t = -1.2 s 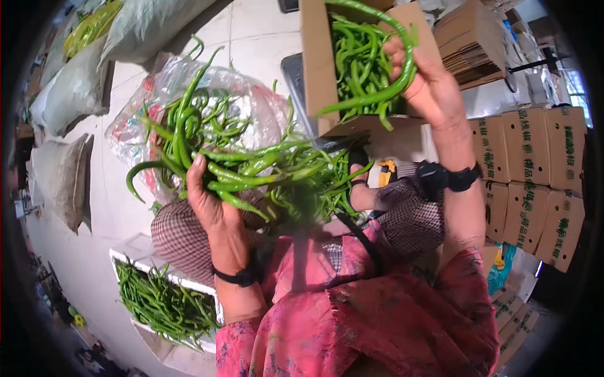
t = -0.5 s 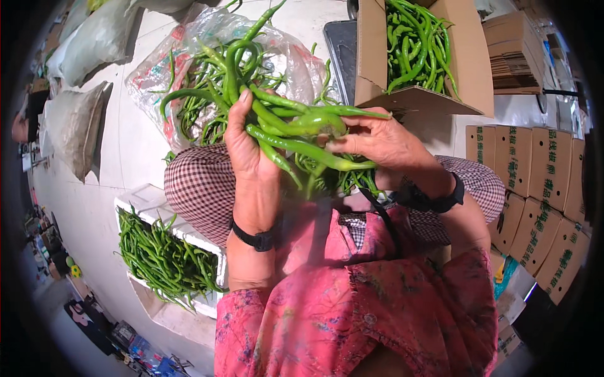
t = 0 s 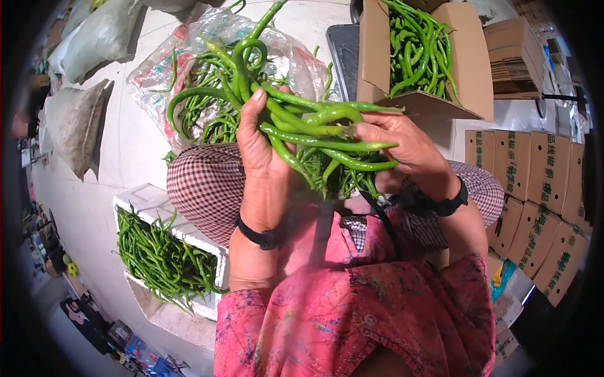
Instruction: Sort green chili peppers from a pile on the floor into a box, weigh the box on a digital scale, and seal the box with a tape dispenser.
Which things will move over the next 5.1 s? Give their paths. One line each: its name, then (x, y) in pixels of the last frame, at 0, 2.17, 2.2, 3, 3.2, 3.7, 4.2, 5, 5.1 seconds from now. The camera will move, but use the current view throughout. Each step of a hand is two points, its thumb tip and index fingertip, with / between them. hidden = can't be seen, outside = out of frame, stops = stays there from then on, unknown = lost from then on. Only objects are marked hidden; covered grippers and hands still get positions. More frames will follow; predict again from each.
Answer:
large bunch of green chili peppers: (278, 113) (279, 119) (279, 120) (252, 124) (256, 124) (215, 105) (266, 80) (270, 128) (274, 121)
long green chili pepper: hidden (324, 49) (327, 52) (372, 76) (384, 84) (414, 105) (128, 304) hidden hidden
left hand: (257, 93)/(268, 87) (266, 96)/(271, 96) (267, 97)/(271, 96) (248, 108)/(246, 99) (254, 105)/(252, 100) (228, 108)/(228, 103) (276, 80)/(265, 78) (274, 133)/(292, 120) (275, 128)/(292, 108)
right hand: (356, 126)/(335, 122) (366, 96)/(356, 90) (366, 96)/(356, 89) (388, 148)/(390, 146) (390, 152)/(391, 149) (442, 133)/(437, 113) (182, 307)/(154, 290) (326, 123)/(315, 108) (313, 116)/(298, 106)

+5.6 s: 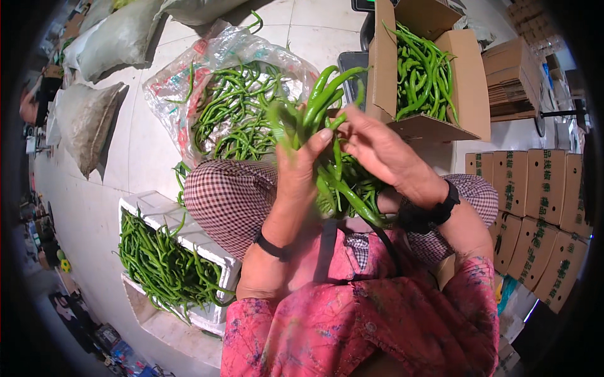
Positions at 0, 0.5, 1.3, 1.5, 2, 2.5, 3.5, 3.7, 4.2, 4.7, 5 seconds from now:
large bunch of green chili peppers: (316, 127) (339, 118) (267, 137) (285, 131) (331, 166) (310, 138) (320, 131) (314, 136) (309, 136) (350, 184) (304, 141)
handful of long green chili peppers: hidden hidden (404, 98) (414, 100) (407, 97) (390, 107) (381, 119) (389, 120) (397, 125) (398, 112) (458, 92)
left hand: (329, 133)/(321, 104) (344, 137)/(326, 110) (291, 121)/(287, 120) (313, 124)/(312, 120) (371, 170)/(371, 155) (341, 141)/(338, 126) (353, 145)/(349, 137) (345, 142)/(340, 139) (346, 135)/(339, 130) (373, 167)/(373, 151) (333, 136)/(325, 122)
right hand: (352, 104)/(325, 115) (352, 109)/(333, 104) (409, 70)/(387, 66) (425, 80)/(394, 66) (427, 90)/(387, 80) (377, 119)/(363, 106) (365, 137)/(348, 117) (370, 135)/(364, 125) (382, 134)/(376, 124) (401, 99)/(375, 95) (463, 77)/(436, 66)

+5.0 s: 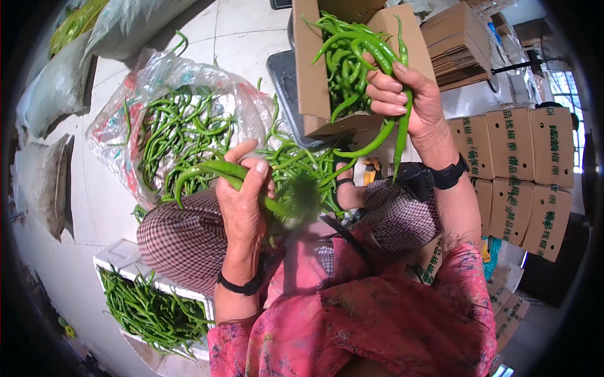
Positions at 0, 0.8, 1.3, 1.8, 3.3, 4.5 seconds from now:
large bunch of green chili peppers: (234, 173) (298, 157) (287, 160) (280, 157) (282, 152) (284, 153)
handful of long green chili peppers: (394, 80) (424, 42) (388, 59) (379, 39) (367, 62) (360, 50)
left hand: (262, 163)/(253, 146) (350, 164)/(340, 137) (332, 148)/(322, 139) (314, 154)/(308, 149) (312, 150)/(306, 145) (316, 153)/(309, 147)
right hand: (399, 62)/(365, 56) (435, 37)/(419, 31) (380, 61)/(365, 52) (381, 15)/(369, 17) (353, 27)/(371, 44) (349, 113)/(360, 96)

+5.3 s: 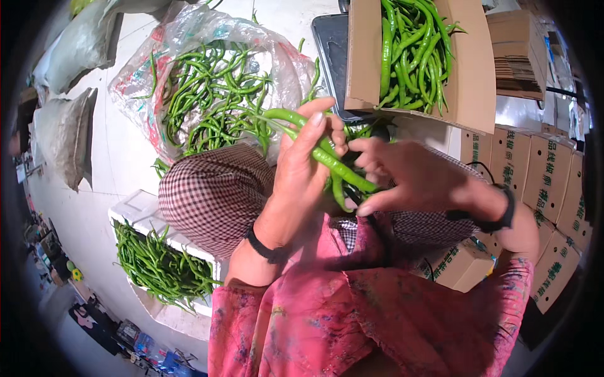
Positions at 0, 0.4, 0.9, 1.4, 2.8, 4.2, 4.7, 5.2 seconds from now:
large bunch of green chili peppers: (326, 154) (329, 135) (331, 136) (329, 125) (344, 127) (497, 79) (491, 71) (439, 55)
left hand: (313, 119)/(327, 102) (324, 127)/(319, 101) (305, 115)/(313, 105) (232, 112)/(256, 101) (305, 169)/(299, 140) (131, 256)/(126, 249) (139, 258)/(130, 254) (180, 212)/(177, 204)
right hand: (369, 181)/(365, 146) (338, 156)/(326, 160) (315, 129)/(310, 119) (333, 139)/(317, 135) (343, 163)/(318, 138) (524, 46)/(485, 18) (514, 33)/(477, 9) (436, 38)/(432, 34)

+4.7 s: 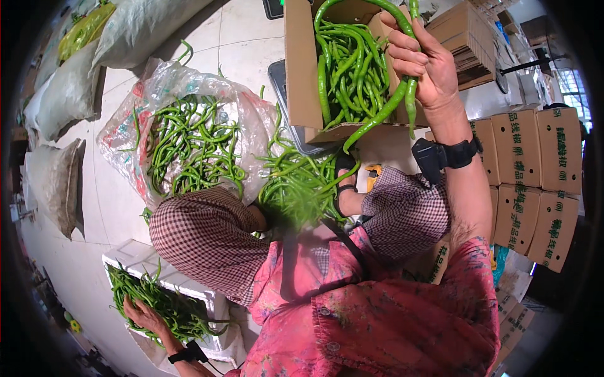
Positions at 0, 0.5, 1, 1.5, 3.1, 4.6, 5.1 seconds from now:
large bunch of green chili peppers: (408, 66) (375, 72) (366, 61) hidden hidden hidden hidden
handful of thin green chili peppers: hidden hidden hidden hidden hidden (247, 161) (245, 148)
left hand: (134, 300)/(125, 296) (168, 254)/(165, 248) (207, 250)/(203, 243) (187, 206)/(185, 202) (191, 204)/(190, 201) (215, 175)/(213, 166) (218, 160)/(222, 158)
right hand: (418, 21)/(379, 16) (368, 57)/(366, 55) (380, 63)/(382, 60) (288, 198)/(284, 191) (240, 176)/(247, 173) (248, 175)/(252, 164) (240, 156)/(237, 159)

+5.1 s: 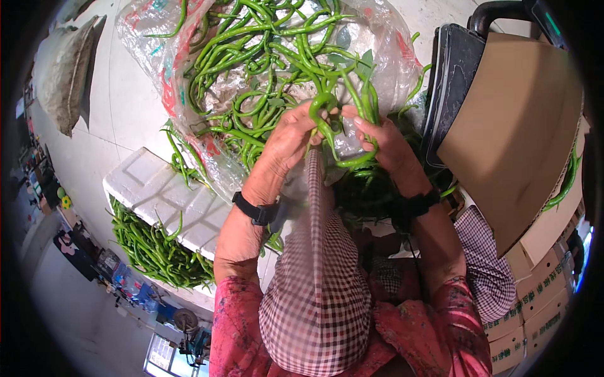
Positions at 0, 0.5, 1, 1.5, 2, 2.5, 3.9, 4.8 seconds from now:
handful of thin green chili peppers: (368, 111) (392, 114) (402, 121) (418, 117) (389, 124) hidden (361, 121) (384, 122)
curled green chili pepper: hidden (331, 121) (323, 118) (348, 122) (309, 82) hidden hidden hidden
few green chili peppers: hidden hidden hidden hidden hidden hidden (268, 115) (223, 110)
left hand: (323, 113)/(330, 111) (312, 120)/(312, 115) (308, 115)/(310, 111) (335, 126)/(338, 110) (306, 94)/(297, 82) (524, 243)/(519, 174) (262, 134)/(258, 117) (226, 121)/(220, 112)
right hand: (357, 122)/(347, 117) (374, 130)/(372, 132) (391, 132)/(381, 129) (401, 130)/(389, 119) (374, 136)/(358, 128) (383, 130)/(369, 127) (352, 142)/(347, 135) (367, 138)/(368, 140)

